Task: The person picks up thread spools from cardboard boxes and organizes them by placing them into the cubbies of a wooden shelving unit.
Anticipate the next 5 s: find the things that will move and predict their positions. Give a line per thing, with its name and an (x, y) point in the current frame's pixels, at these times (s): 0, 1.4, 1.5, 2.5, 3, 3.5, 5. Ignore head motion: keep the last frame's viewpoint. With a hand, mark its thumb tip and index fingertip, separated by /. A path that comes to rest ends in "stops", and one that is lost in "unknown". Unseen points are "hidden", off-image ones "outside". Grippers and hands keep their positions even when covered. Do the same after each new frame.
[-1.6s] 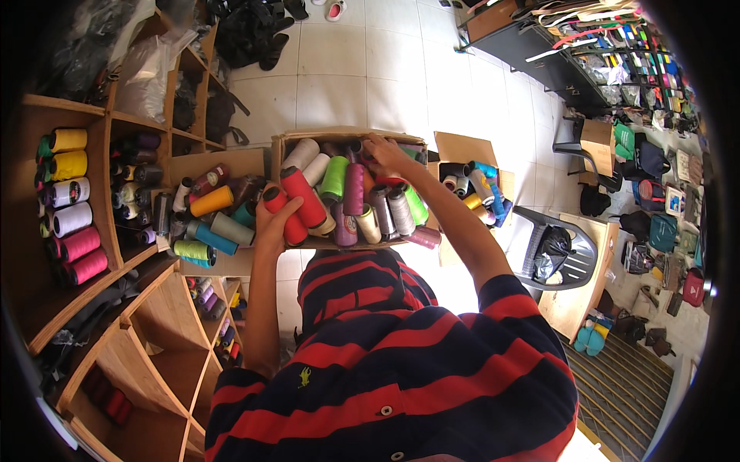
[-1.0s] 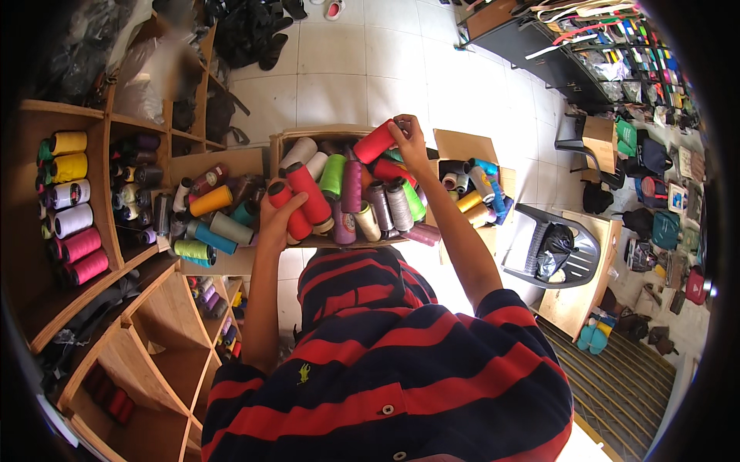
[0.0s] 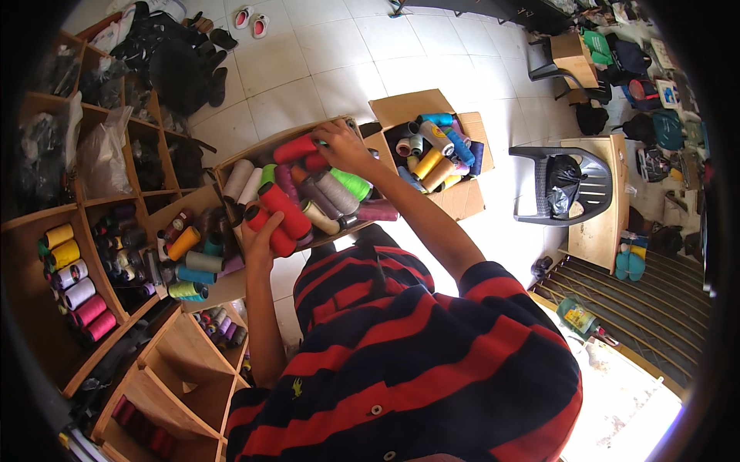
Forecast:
red thread spool: (271, 231) (356, 242) (355, 247) (302, 372) (300, 410) (317, 370) (299, 359)
red thread spool: (284, 210) (373, 192) (371, 196) (307, 340) (290, 378) (298, 356) (298, 356)
left hand: (279, 214)/(270, 202) (338, 216)/(346, 214) (334, 221)/(343, 217) (281, 382)/(282, 360) (290, 419)/(281, 407) (305, 381)/(305, 366) (338, 356)/(338, 348)
right hand: (321, 149)/(316, 138) (390, 190)/(374, 172) (386, 193)/(370, 174) (297, 347)/(282, 335) (285, 383)/(275, 382) (280, 327)/(285, 326) (295, 362)/(293, 358)

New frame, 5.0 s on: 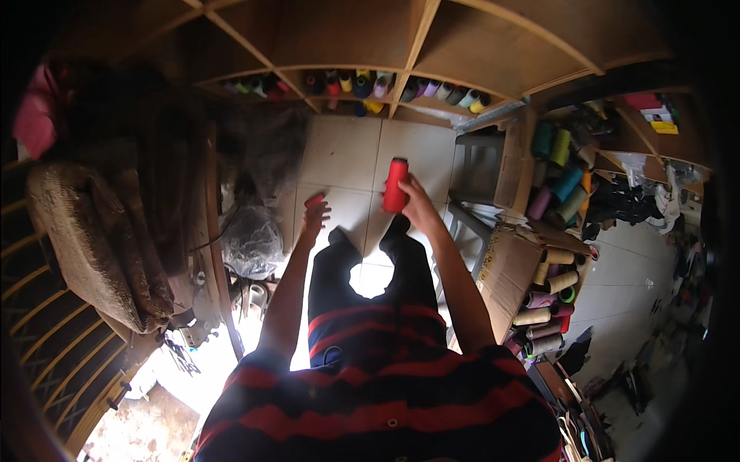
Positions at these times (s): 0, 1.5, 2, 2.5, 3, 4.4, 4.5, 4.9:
red thread spool: (395, 185) (391, 181) (425, 238) (477, 257) (553, 128) outside outside outside
red thread spool: (314, 200) (330, 185) (367, 225) (421, 245) (477, 98) (501, 11) (501, 11) outside
left hand: (325, 203)/(327, 203) (346, 194)/(333, 184) (353, 208)/(363, 196) (411, 216)/(439, 214) (474, 45)/(491, 83) outside outside outside
right hand: (400, 182)/(394, 173) (394, 172)/(385, 170) (439, 218)/(418, 223) (510, 231)/(472, 241) (580, 120)/(555, 99) unknown

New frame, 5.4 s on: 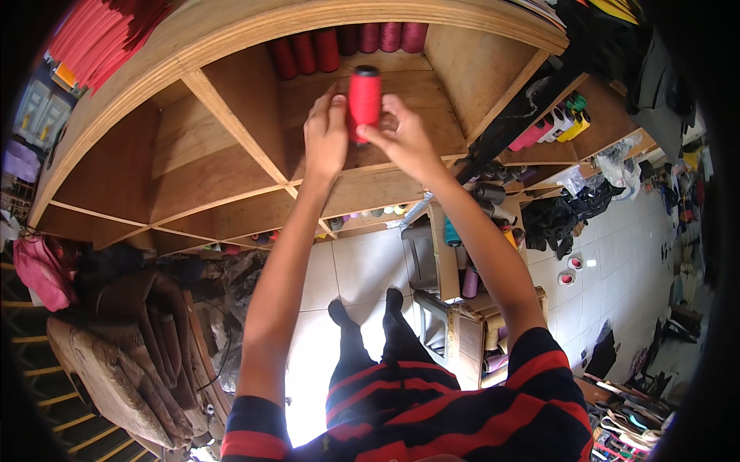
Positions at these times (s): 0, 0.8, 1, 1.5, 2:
red thread spool: (364, 104) (367, 60) (363, 43) stops
left hand: (337, 99)/(336, 90) (355, 101)/(338, 85) (351, 120)/(336, 99) (353, 121)/(337, 103) (358, 123)/(340, 108)
right hand: (357, 129)/(365, 106) (357, 78)/(375, 58) (352, 58)/(374, 39) (351, 56)/(366, 36) (350, 58)/(366, 42)

